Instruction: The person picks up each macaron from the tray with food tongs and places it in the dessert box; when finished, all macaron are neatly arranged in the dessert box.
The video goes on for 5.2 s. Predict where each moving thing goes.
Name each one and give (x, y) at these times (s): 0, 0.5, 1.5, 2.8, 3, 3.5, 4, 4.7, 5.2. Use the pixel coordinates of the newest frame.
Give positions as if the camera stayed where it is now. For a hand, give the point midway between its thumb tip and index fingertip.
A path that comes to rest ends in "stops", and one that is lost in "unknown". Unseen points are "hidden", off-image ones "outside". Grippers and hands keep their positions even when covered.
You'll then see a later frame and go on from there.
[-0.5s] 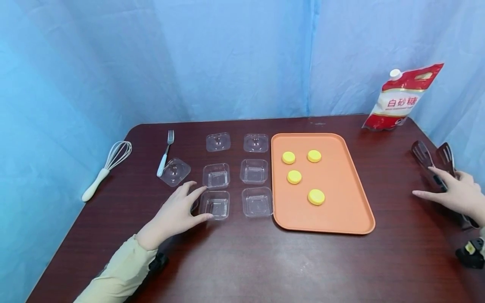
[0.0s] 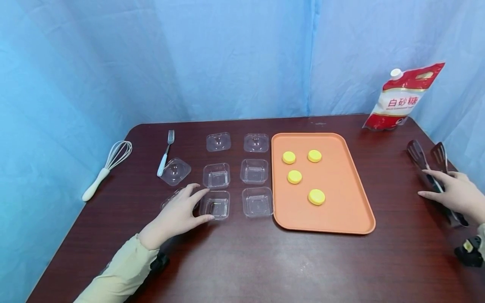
metal food tongs: (439, 181) (430, 180) (416, 174) (371, 175) (365, 177) (355, 188) (351, 194) stops
right hand: (424, 178) (419, 182) (411, 177) (381, 186) (379, 191) (368, 195) (364, 198) stops

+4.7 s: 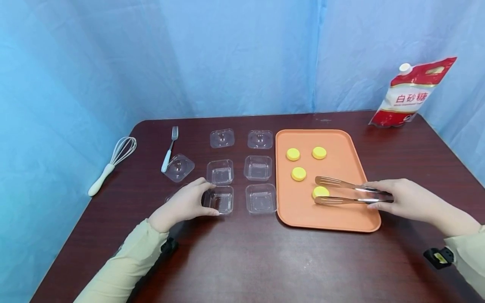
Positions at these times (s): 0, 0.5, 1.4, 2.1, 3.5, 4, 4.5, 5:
metal food tongs: (356, 193) (356, 194) (355, 192) (347, 183) (282, 177) (262, 183) (253, 190) (248, 191)
yellow macaron: (321, 194) (320, 194) (319, 192) (310, 181) (249, 178) (232, 186) (224, 196) (219, 197)
right hand: (368, 198) (369, 199) (369, 197) (361, 189) (295, 178) (277, 181) (267, 187) (260, 188)

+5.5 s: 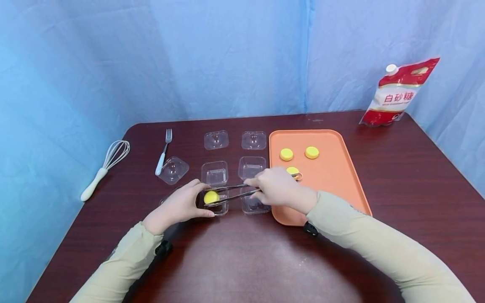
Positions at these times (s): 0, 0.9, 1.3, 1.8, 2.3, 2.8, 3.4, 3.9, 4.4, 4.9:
metal food tongs: (240, 191) (243, 192) (243, 194) (249, 186) (276, 178) (304, 174) (320, 175) stops
right hand: (251, 188) (253, 190) (255, 191) (262, 185) (288, 182) (313, 178) (330, 179) (333, 181) stops

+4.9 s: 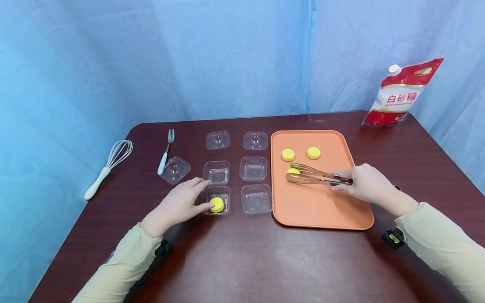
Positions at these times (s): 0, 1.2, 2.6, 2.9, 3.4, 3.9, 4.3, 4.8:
left hand: (217, 193) (256, 192) (258, 197) stops

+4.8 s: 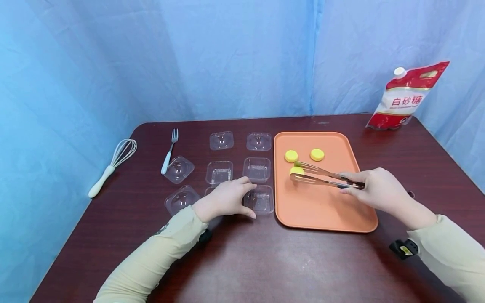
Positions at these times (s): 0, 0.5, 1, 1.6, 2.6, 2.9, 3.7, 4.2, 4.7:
metal food tongs: (328, 177) (321, 183) (311, 185) (299, 189) (293, 196) (292, 195) (291, 194) (292, 193) (296, 189)
yellow macaron: (297, 173) (289, 179) (277, 183) (266, 188) (261, 197) (260, 196) (259, 195) (254, 198) (254, 198)
right hand: (343, 183) (335, 189) (325, 191) (313, 194) (304, 197) (304, 196) (303, 194) (304, 195) (308, 193)

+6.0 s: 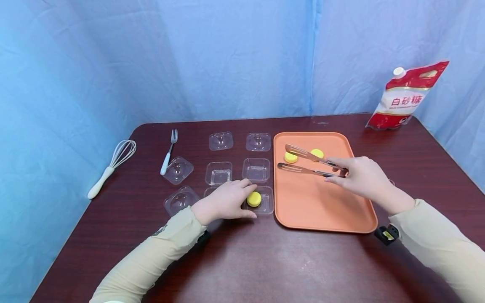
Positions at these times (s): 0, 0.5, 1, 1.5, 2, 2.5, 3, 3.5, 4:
left hand: (260, 200) (261, 200) (260, 200) (260, 200) (258, 189) (254, 172) (257, 168) stops

